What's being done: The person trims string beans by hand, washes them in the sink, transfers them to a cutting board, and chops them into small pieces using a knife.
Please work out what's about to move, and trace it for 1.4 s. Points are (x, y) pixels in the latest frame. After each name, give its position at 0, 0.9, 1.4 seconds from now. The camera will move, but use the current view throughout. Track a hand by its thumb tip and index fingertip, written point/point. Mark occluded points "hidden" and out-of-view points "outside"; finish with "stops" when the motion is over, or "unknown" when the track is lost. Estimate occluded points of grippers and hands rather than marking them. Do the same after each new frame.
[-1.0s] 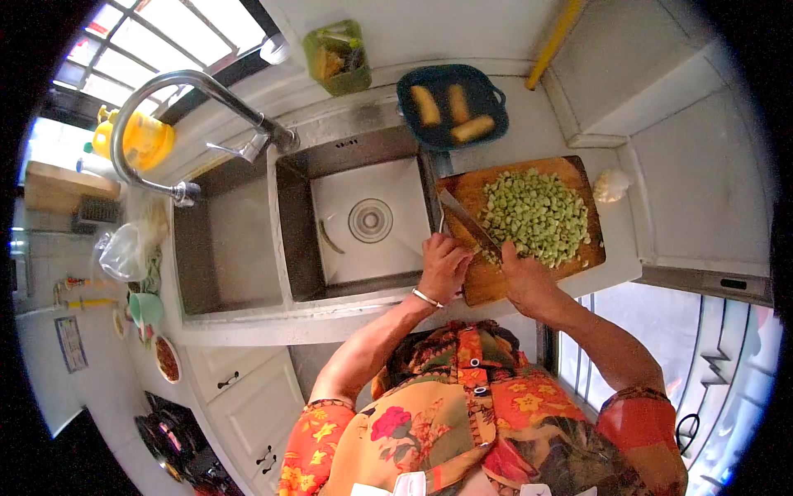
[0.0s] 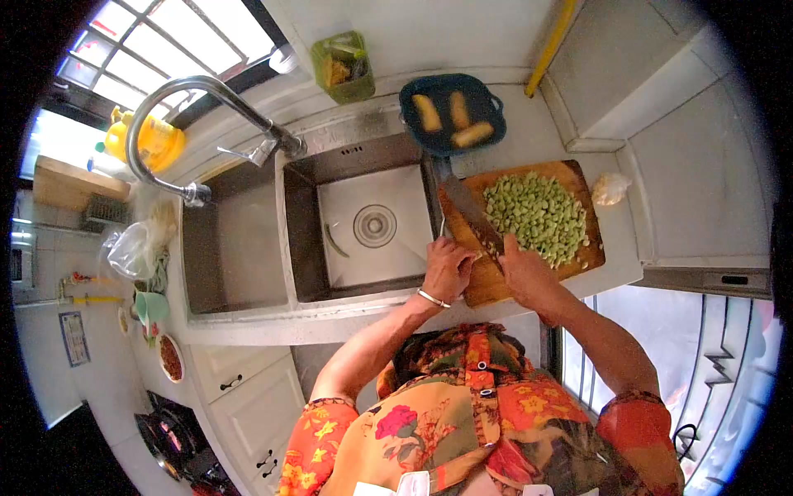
kitchen knife with wooden handle: (477, 221) (471, 230) (499, 209)
left hand: (469, 262)/(475, 255) (463, 262)/(465, 257) (441, 232)/(439, 219)
right hand: (505, 265)/(512, 244) (495, 271)/(503, 255) (510, 245)/(523, 232)

